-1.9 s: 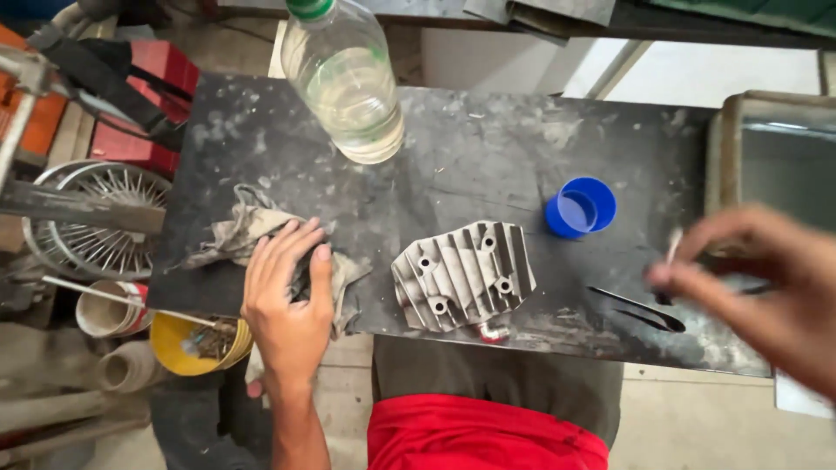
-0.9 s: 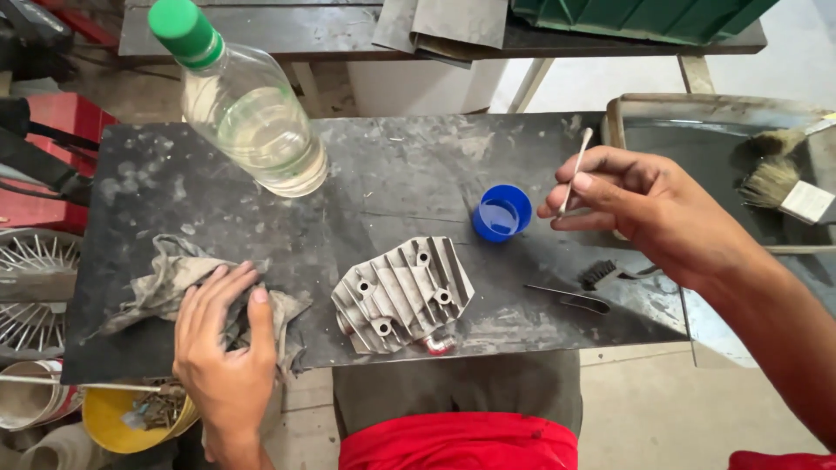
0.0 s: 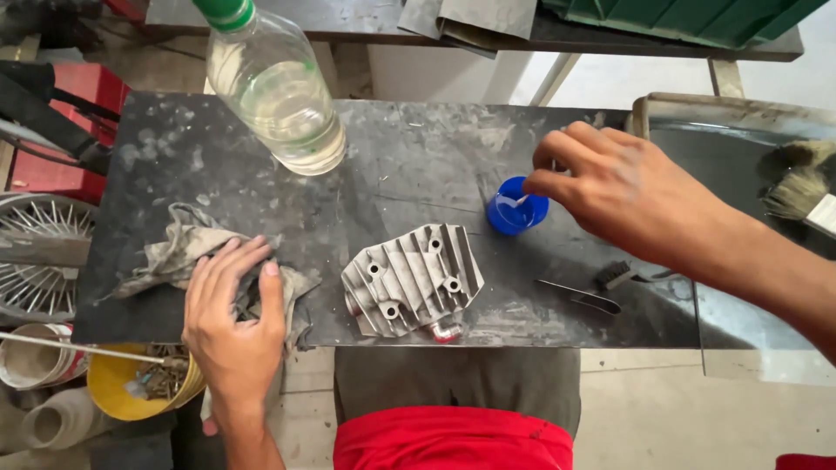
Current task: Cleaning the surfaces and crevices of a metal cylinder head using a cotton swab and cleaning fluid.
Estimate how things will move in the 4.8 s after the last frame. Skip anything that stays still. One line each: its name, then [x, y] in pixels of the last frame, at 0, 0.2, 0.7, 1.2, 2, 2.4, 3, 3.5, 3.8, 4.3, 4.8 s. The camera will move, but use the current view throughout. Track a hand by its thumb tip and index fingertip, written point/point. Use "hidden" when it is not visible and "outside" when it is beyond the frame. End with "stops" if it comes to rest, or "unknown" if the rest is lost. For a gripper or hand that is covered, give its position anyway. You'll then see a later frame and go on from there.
finned metal cylinder head: [411, 279] [411, 279] [411, 279] [411, 279] [425, 275] [428, 273] [425, 269] stops
white cotton swab: [530, 193] [528, 196] [522, 202] [573, 214] [568, 231] [546, 268] [469, 278] [473, 285] stops
left hand: [266, 266]/[268, 254] [266, 267]/[269, 255] [265, 269]/[269, 257] [377, 330]/[326, 267] [422, 272]/[412, 248] [450, 310]/[394, 252] [443, 306]/[390, 255] stops
right hand: [584, 186]/[530, 182] [553, 197]/[529, 198] [531, 204]/[546, 185] [556, 219]/[573, 220] [560, 230]/[562, 226] [550, 273]/[571, 274] [492, 298]/[484, 296] [505, 301]/[486, 294] [506, 291]/[486, 293] [499, 288]/[482, 290] [496, 295]/[489, 297]

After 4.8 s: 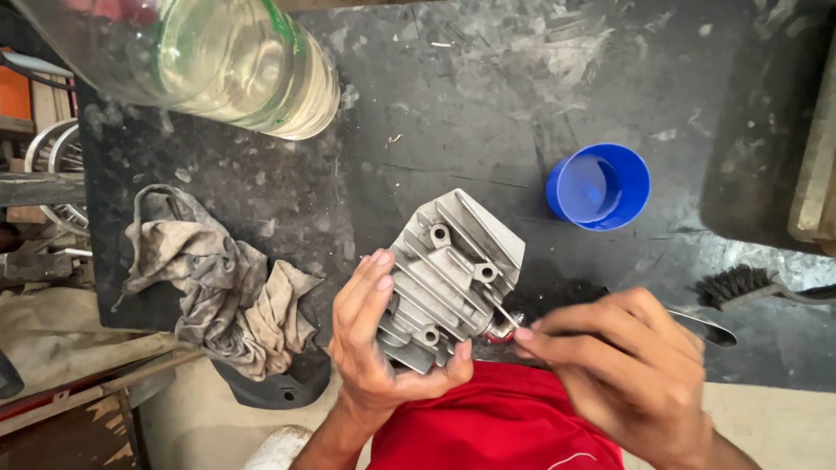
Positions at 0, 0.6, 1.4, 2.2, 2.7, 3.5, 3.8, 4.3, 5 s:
finned metal cylinder head: [445, 279] [445, 277] [446, 277] [437, 286] [443, 294] [436, 302] [429, 323] [436, 297] [414, 408]
white cotton swab: [508, 319] [500, 315] [496, 308] [498, 314] [499, 318] [503, 296] [547, 341] [536, 392] [548, 399]
left hand: [465, 339]/[387, 285] [465, 339]/[385, 284] [465, 340]/[385, 282] [465, 337]/[383, 285] [464, 341]/[383, 290] [465, 345]/[385, 294] [394, 336]/[370, 264] [451, 244]/[466, 224] [427, 423]/[396, 381]
right hand: [537, 340]/[527, 341] [537, 331]/[513, 327] [542, 312]/[510, 322] [476, 267]/[473, 257] [517, 333]/[515, 332] [490, 296]/[488, 290] [566, 353]/[579, 337] [547, 399]/[551, 391] [563, 415]/[585, 426]

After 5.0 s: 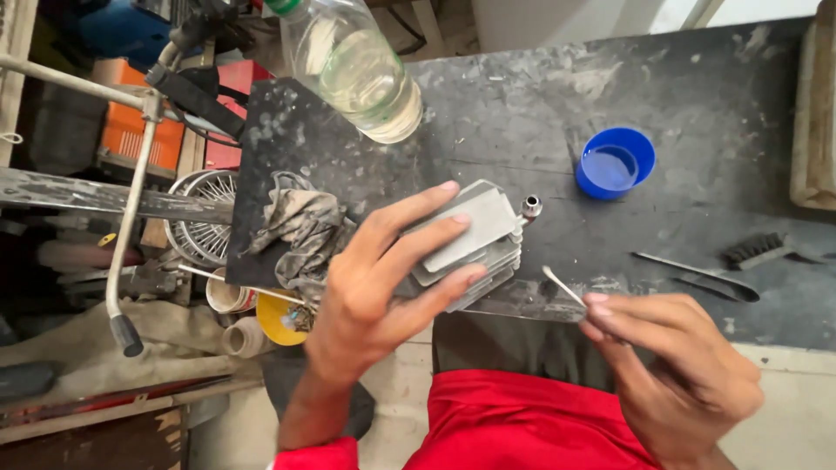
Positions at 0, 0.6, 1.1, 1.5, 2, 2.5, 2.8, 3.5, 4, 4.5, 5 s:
finned metal cylinder head: [468, 245] [492, 198] [517, 195] [521, 194] [517, 198] [504, 196] [497, 196] [471, 205] [468, 219] [477, 221] [477, 217]
white cotton swab: [572, 295] [569, 238] [557, 223] [562, 215] [558, 225] [543, 216] [546, 216] [519, 226] [505, 239] [512, 249] [531, 234]
left hand: [476, 266]/[457, 218] [491, 166]/[469, 121] [536, 201]/[508, 142] [538, 197]/[517, 136] [528, 186]/[512, 127] [503, 164]/[496, 119] [487, 167]/[485, 122] [435, 187]/[435, 142] [446, 225]/[431, 173] [455, 223]/[440, 167] [457, 222]/[439, 166]
right hand: [585, 311]/[602, 311] [582, 253]/[598, 256] [561, 237]/[571, 239] [562, 237]/[573, 236] [568, 248]/[573, 250] [553, 244]/[559, 248] [561, 244]/[565, 251] [535, 249]/[539, 251] [511, 268]/[517, 269] [525, 278]/[532, 279] [543, 251]/[549, 255]

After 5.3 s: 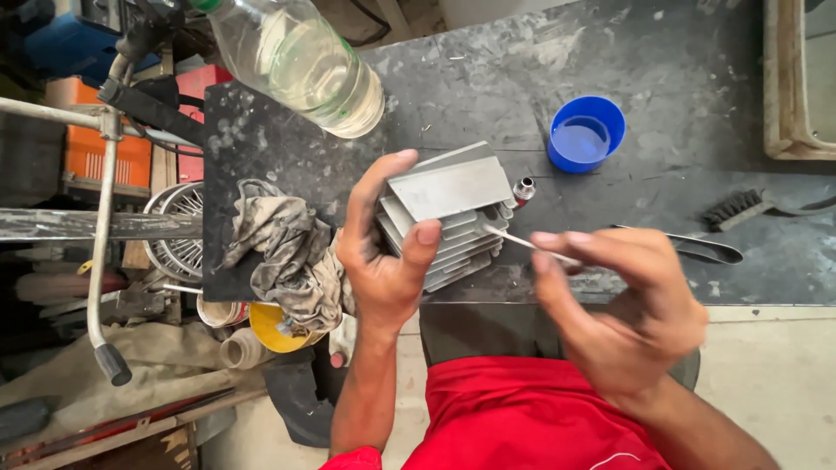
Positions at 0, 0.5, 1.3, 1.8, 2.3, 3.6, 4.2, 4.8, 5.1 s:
finned metal cylinder head: [445, 213] [435, 181] [440, 255] [450, 261] [448, 265] [450, 268] [456, 266] [472, 239] [470, 253]
white cotton swab: [529, 244] [588, 232] [520, 286] [521, 272] [523, 284] [525, 285] [572, 284] [619, 260] [634, 263]
left hand: [429, 225]/[404, 164] [443, 206]/[395, 159] [443, 292]/[408, 230] [458, 302]/[416, 239] [457, 303]/[418, 243] [457, 304]/[419, 245] [468, 295]/[436, 252] [493, 296]/[491, 278] [495, 319]/[374, 222]
right hand: [542, 247]/[578, 239] [597, 255]/[638, 272] [528, 301]/[562, 318] [521, 277]/[550, 294] [528, 296]/[554, 308] [538, 304]/[562, 321] [597, 305]/[624, 322] [642, 278]/[659, 288] [642, 278]/[668, 277]

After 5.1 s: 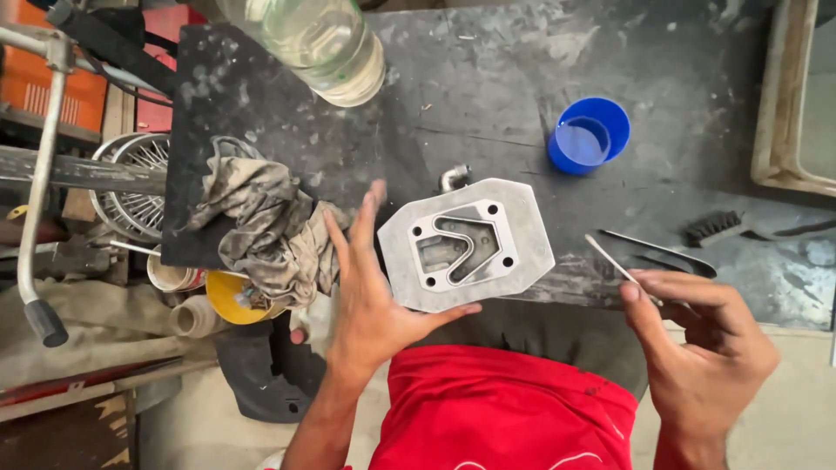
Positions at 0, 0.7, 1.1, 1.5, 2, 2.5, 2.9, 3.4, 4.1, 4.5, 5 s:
finned metal cylinder head: [465, 244] [458, 248] [456, 238] [460, 237] [411, 234] [423, 252] [430, 235] [435, 236] [477, 229] stops
white cotton swab: [622, 270] [572, 288] [575, 285] [610, 284] [619, 282] [530, 298] [503, 296] [471, 270] [484, 276] stops
left hand: [481, 313]/[369, 201] [479, 304]/[386, 248] [474, 303]/[381, 220] [480, 304]/[382, 216] [351, 259]/[371, 155] [365, 260]/[417, 193] [440, 210]/[456, 176] [444, 207]/[462, 175] [516, 212]/[503, 187] [510, 212]/[504, 188] [507, 211]/[504, 185]
right hand: [628, 286]/[653, 287] [576, 295]/[604, 300] [577, 291]/[607, 297] [622, 281]/[643, 290] [634, 286]/[652, 292] [548, 317]/[576, 316] [516, 318]/[542, 312] [492, 286]/[486, 274] [516, 279]/[510, 261] [515, 296]/[511, 278] [506, 295]/[505, 276]

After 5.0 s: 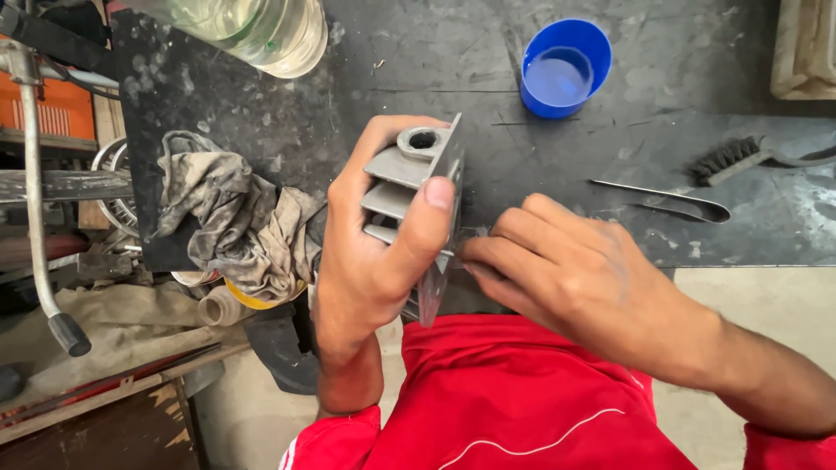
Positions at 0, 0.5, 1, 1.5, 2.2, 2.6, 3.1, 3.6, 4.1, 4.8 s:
finned metal cylinder head: [417, 210] [413, 210] [395, 212] [394, 215] [392, 219] [384, 223] [388, 219] [401, 224] stops
white cotton swab: [451, 255] [495, 239] [583, 45] [583, 43] [583, 39] [651, 18] [620, 86] [476, 266] [440, 251] [465, 258]
left hand: [443, 181]/[446, 147] [439, 181]/[444, 143] [434, 192]/[428, 168] [429, 194]/[425, 170] [423, 196]/[421, 176] [414, 201]/[418, 183] [415, 195]/[419, 174] [388, 187]/[417, 143] [397, 184]/[424, 141] [403, 184]/[426, 144]
right hand: [476, 269]/[473, 249] [514, 241]/[526, 235] [616, 50]/[657, 27] [581, 41]/[584, 55] [648, 14]/[612, 6] [680, 17]/outside [648, 93]/[662, 70] [509, 291]/[502, 261] [472, 276]/[463, 253] [471, 279]/[479, 251]

